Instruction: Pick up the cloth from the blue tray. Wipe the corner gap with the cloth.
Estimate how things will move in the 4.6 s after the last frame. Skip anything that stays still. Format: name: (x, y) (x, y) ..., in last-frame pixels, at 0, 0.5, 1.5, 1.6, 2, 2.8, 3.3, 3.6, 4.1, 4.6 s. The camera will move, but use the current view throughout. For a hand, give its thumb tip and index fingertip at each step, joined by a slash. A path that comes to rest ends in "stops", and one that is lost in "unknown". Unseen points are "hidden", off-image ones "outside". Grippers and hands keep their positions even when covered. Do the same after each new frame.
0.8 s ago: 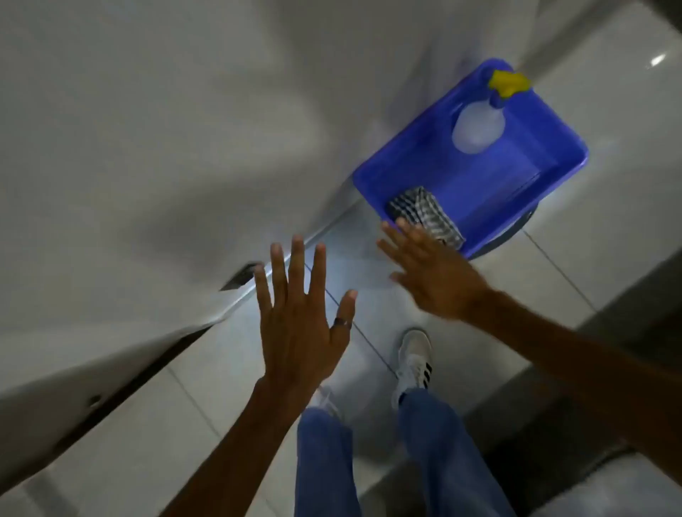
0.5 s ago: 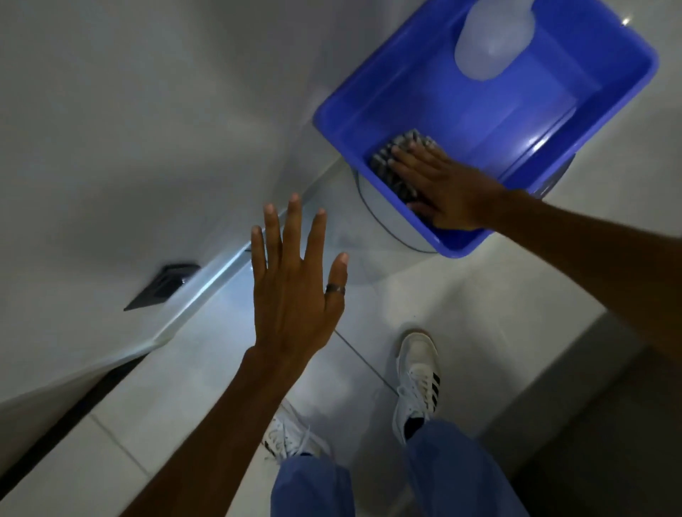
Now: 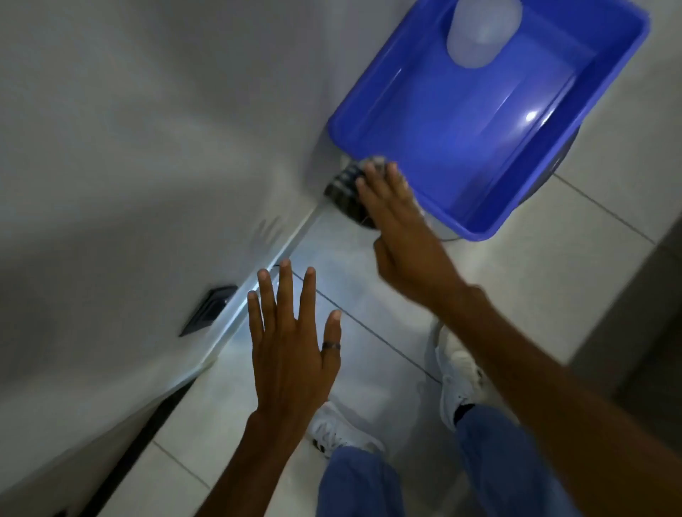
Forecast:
black and white checkered cloth: (362, 193) (343, 248) (332, 194) (298, 244) (309, 221) (222, 362) (331, 192) (299, 236) (268, 290) (333, 190)
left hand: (332, 310)/(303, 268) (308, 240)/(305, 199) (270, 246)/(286, 213) (274, 243)/(289, 212) (272, 248)/(285, 215) (247, 284)/(259, 253) (264, 270)/(272, 234) (277, 258)/(283, 218) (273, 256)/(283, 218) (291, 253)/(292, 215)
right hand: (390, 236)/(367, 181) (345, 244)/(351, 221) (324, 198)/(341, 185) (285, 246)/(309, 231) (297, 224)/(321, 209) (208, 371)/(226, 337) (321, 201)/(336, 188) (288, 240)/(308, 225) (252, 290)/(280, 271) (321, 200)/(342, 184)

